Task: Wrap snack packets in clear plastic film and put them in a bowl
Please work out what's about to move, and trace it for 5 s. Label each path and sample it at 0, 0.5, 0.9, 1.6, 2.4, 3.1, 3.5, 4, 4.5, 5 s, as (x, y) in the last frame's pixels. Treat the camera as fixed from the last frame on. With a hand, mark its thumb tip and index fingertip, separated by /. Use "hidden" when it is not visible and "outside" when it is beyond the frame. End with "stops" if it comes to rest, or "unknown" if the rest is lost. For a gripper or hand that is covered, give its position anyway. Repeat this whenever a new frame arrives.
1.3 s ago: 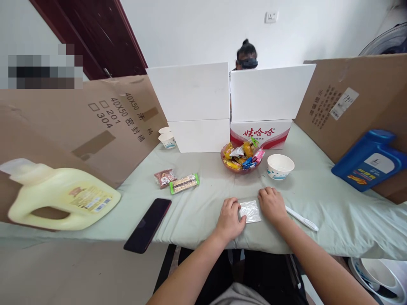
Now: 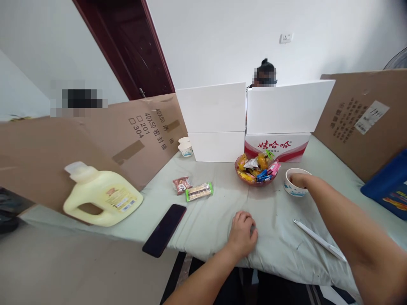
green-edged cracker packet: (199, 191) (202, 189) (248, 215) (246, 220) (254, 234) (254, 234) (259, 235) (252, 225) (257, 163) (257, 169)
clear plastic film: (199, 191) (202, 189) (248, 216) (246, 221) (258, 237) (257, 249) (257, 253) (247, 251) (252, 238) (248, 241)
white pen-shaped cutter: (320, 240) (309, 232) (314, 233) (279, 223) (305, 227) stops
left hand: (254, 230)/(256, 226) (207, 187)/(206, 183) (247, 224)/(252, 217) (243, 235)/(246, 224) (214, 222)/(211, 219) (239, 279)/(241, 283) (248, 246)/(257, 234) (248, 233)/(251, 220) (259, 176)/(254, 160) (228, 207)/(228, 200)
right hand: (287, 165)/(287, 164) (310, 231)/(307, 224) (312, 235)/(310, 228) (284, 225)/(279, 224) (305, 241)/(303, 239) (288, 284)/(286, 287) (283, 245)/(275, 235) (276, 238)/(270, 226) stops

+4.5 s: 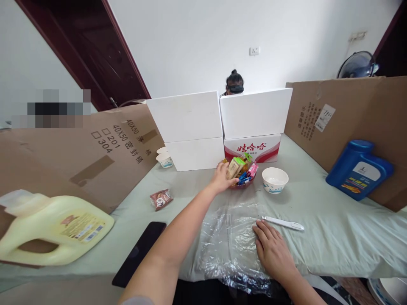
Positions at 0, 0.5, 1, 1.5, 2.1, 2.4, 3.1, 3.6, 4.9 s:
left hand: (237, 180)/(231, 165) (210, 216)/(210, 208) (198, 303)/(215, 279) (202, 280)/(208, 282) (195, 280)/(198, 286) (193, 242)/(194, 246) (229, 241)/(230, 231) (237, 252)/(240, 231) (191, 267)/(195, 267)
right hand: (259, 239)/(252, 227) (259, 239)/(253, 227) (262, 234)/(257, 224) (302, 298)/(279, 283) (295, 286)/(285, 282) (281, 248)/(275, 248) (262, 226)/(260, 221) (245, 245)/(242, 224) (278, 265)/(270, 261)

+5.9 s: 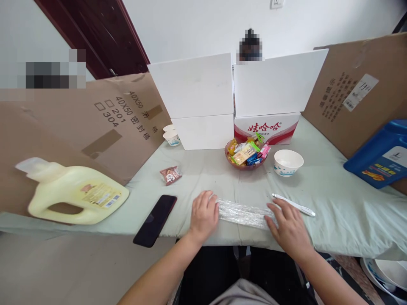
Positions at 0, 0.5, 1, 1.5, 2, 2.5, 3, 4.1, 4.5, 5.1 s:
clear plastic film: (243, 214) (243, 215) (255, 218) (248, 205) (247, 197) (250, 199) (250, 199) (252, 202) (252, 202) (256, 215)
left hand: (219, 205)/(219, 197) (217, 212)/(213, 198) (260, 250)/(266, 233) (252, 236)/(256, 217) (253, 211)/(254, 212) (248, 204)/(246, 196) (244, 196)/(247, 195) (249, 193)/(256, 189) (251, 193)/(256, 189) (254, 201)/(257, 193)
right hand: (264, 217)/(264, 205) (273, 243)/(273, 221) (285, 238)/(277, 239) (243, 190)/(241, 187) (247, 184)/(248, 186) (251, 183)/(252, 183) (251, 183)/(252, 183) (260, 212)/(259, 213) (249, 225)/(247, 203) (260, 237)/(252, 232)

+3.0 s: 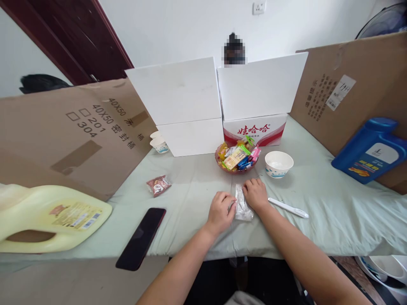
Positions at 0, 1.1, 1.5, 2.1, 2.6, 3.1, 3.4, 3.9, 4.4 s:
clear plastic film: (243, 205) (246, 207) (245, 208) (250, 222) (249, 214) (246, 208) (246, 209) (251, 211) (243, 209)
left hand: (236, 202)/(239, 201) (242, 198)/(249, 194) (244, 198)/(249, 193) (247, 207)/(250, 198) (247, 208)/(249, 197) (240, 198)/(247, 195) (241, 198)/(246, 199) (246, 216)/(245, 208) (236, 197)/(242, 198)
right hand: (244, 187)/(245, 187) (253, 219)/(252, 219) (243, 233)/(240, 210) (255, 246)/(246, 241) (254, 217)/(251, 220) (252, 202)/(249, 201) (250, 203)/(248, 203) (256, 203)/(251, 200) (246, 221)/(239, 212)

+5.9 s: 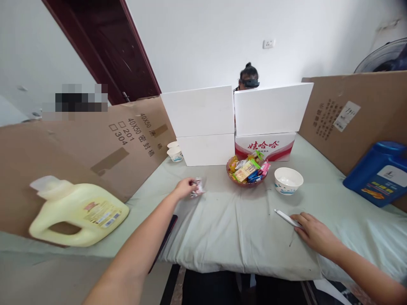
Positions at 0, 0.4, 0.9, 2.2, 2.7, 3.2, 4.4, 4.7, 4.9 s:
small red snack packet: (196, 187) (242, 223) (241, 221) (260, 224) (255, 221) (255, 223) (241, 159) (241, 161) (245, 158)
clear plastic film: (196, 187) (243, 221) (241, 220) (265, 221) (249, 213) (251, 210) (255, 219) (255, 218) (248, 224)
white pen-shaped cutter: (291, 220) (289, 218) (251, 219) (290, 223) stops
left hand: (204, 178)/(202, 175) (242, 230)/(242, 221) (242, 232)/(237, 214) (243, 222)/(241, 205) (231, 214)/(233, 216) (234, 213)/(244, 208) (241, 227)/(242, 218) (240, 225)/(242, 217) (238, 221)/(241, 215)
right hand: (296, 226)/(290, 221) (295, 225)/(290, 217) (262, 225)/(247, 218) (272, 221)/(275, 212) (268, 219)/(264, 212) (258, 213)/(254, 211) (241, 158)/(240, 153) (243, 161)/(239, 158) (238, 215)/(238, 211)

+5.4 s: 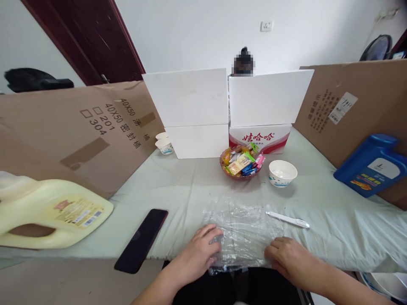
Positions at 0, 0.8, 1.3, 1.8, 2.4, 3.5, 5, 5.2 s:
clear plastic film: (242, 237) (242, 232) (233, 234) (233, 232) (231, 226) (226, 214) (232, 214) (233, 214)
left hand: (214, 257)/(221, 256) (228, 220)/(229, 204) (202, 242)/(205, 233) (194, 268)/(194, 273) (199, 242)/(201, 246) (214, 213)/(215, 212) (196, 234)/(204, 234) (194, 227)/(200, 229)
right hand: (277, 262)/(272, 264) (246, 225)/(252, 201) (283, 298)/(262, 253) (278, 257)/(270, 258) (262, 208)/(258, 213) (246, 202)/(247, 204) (265, 239)/(257, 233) (266, 231)/(262, 231)

